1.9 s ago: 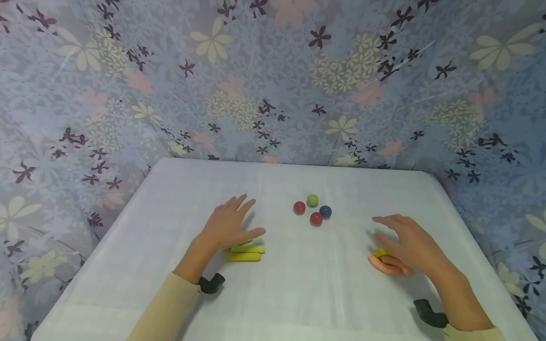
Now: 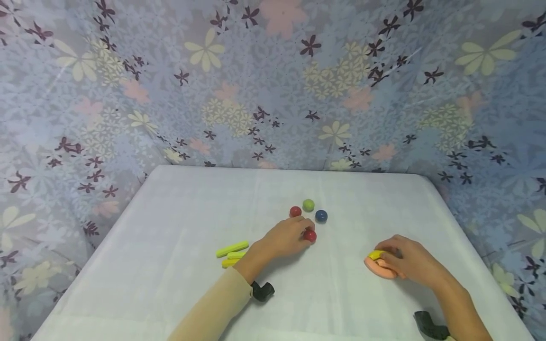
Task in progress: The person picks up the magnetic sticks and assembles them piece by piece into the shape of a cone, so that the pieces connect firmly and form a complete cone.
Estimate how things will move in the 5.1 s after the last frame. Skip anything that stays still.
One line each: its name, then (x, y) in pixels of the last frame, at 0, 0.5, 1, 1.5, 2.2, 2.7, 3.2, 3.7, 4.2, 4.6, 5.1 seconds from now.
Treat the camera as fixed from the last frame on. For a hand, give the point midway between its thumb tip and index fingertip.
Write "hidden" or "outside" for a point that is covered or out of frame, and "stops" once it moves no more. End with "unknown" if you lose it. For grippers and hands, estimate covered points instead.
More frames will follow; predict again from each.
curved yellow magnetic stick: (378, 255) (378, 253) (378, 250) (383, 247) (372, 239) (357, 234) (339, 235) (329, 236) (322, 236) (319, 238) (319, 240)
right hand: (381, 251) (382, 249) (383, 248) (386, 243) (378, 237) (365, 231) (347, 234) (337, 234) (331, 234) (327, 237) (326, 240)

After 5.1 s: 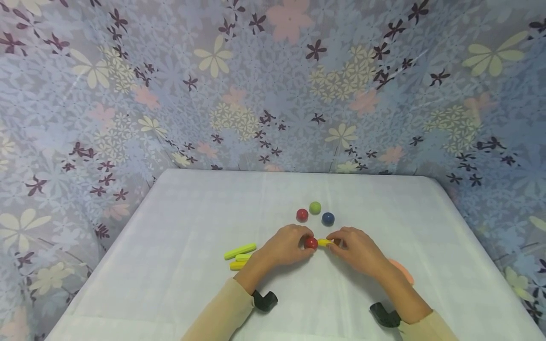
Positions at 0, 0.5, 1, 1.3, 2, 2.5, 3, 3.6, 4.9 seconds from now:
curved yellow magnetic stick: (327, 242) (327, 245) (316, 256) (310, 258) (302, 262) (303, 264) stops
right hand: (334, 243) (331, 245) (325, 249) (325, 252) (340, 244) (352, 239) (368, 246) (380, 253) (368, 245)

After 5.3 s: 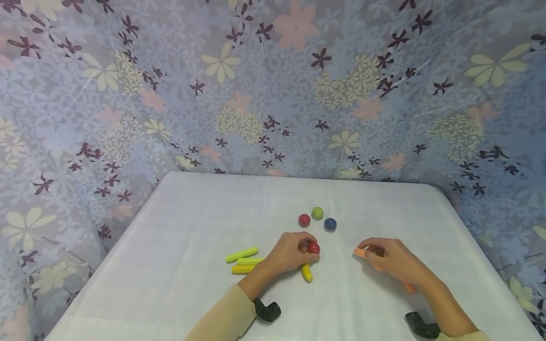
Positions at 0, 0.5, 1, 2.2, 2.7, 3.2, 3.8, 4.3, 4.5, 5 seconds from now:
curved yellow magnetic stick: (306, 271) (306, 271) (305, 271) (304, 272) (308, 274) (314, 282) stops
curved peach magnetic stick: (369, 258) (349, 254) (339, 252) (332, 255) (328, 250) (324, 252) (319, 250) stops
blue magnetic ball: (330, 224) (330, 224) (330, 224) (330, 224) (330, 224) (330, 224) (330, 224) (330, 224) (331, 226) (336, 234)
right hand: (363, 248) (349, 247) (338, 247) (332, 247) (333, 252) (331, 252) (334, 243) (339, 225) (336, 227) (340, 233)

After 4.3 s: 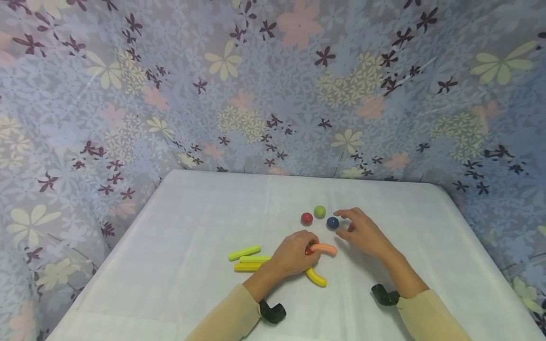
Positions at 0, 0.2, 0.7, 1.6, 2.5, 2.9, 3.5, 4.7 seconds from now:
blue magnetic ball: (333, 224) (334, 225) (339, 233) (345, 248) (342, 255) (340, 255) (339, 253) (337, 251)
left hand: (324, 248) (324, 248) (324, 248) (324, 248) (324, 248) (323, 248) (321, 247) (319, 270)
right hand: (341, 224) (339, 226) (343, 232) (349, 248) (346, 256) (345, 256) (343, 253) (341, 250)

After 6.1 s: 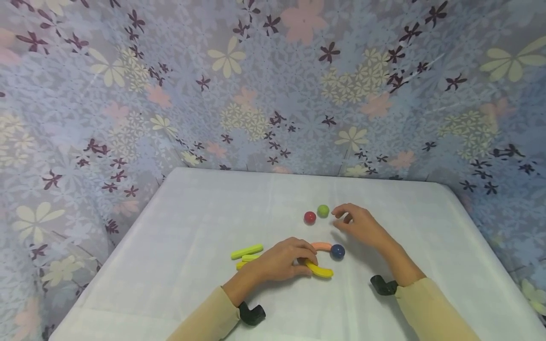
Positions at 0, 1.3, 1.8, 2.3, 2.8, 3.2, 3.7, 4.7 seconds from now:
green magnetic ball: (323, 211) (325, 218) (333, 222) (341, 228) (345, 236) (345, 244) (345, 259) hidden
right hand: (340, 218) (332, 216) (339, 220) (347, 226) (351, 233) (351, 241) (351, 256) outside

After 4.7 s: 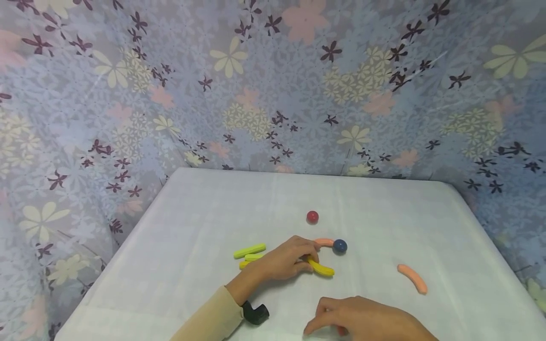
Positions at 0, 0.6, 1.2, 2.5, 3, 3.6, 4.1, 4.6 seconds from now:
green magnetic ball: hidden (321, 336) (337, 300) (341, 269) stops
right hand: (325, 340) outside (341, 298) (344, 267) (350, 266) (366, 252) (397, 250) (414, 264)

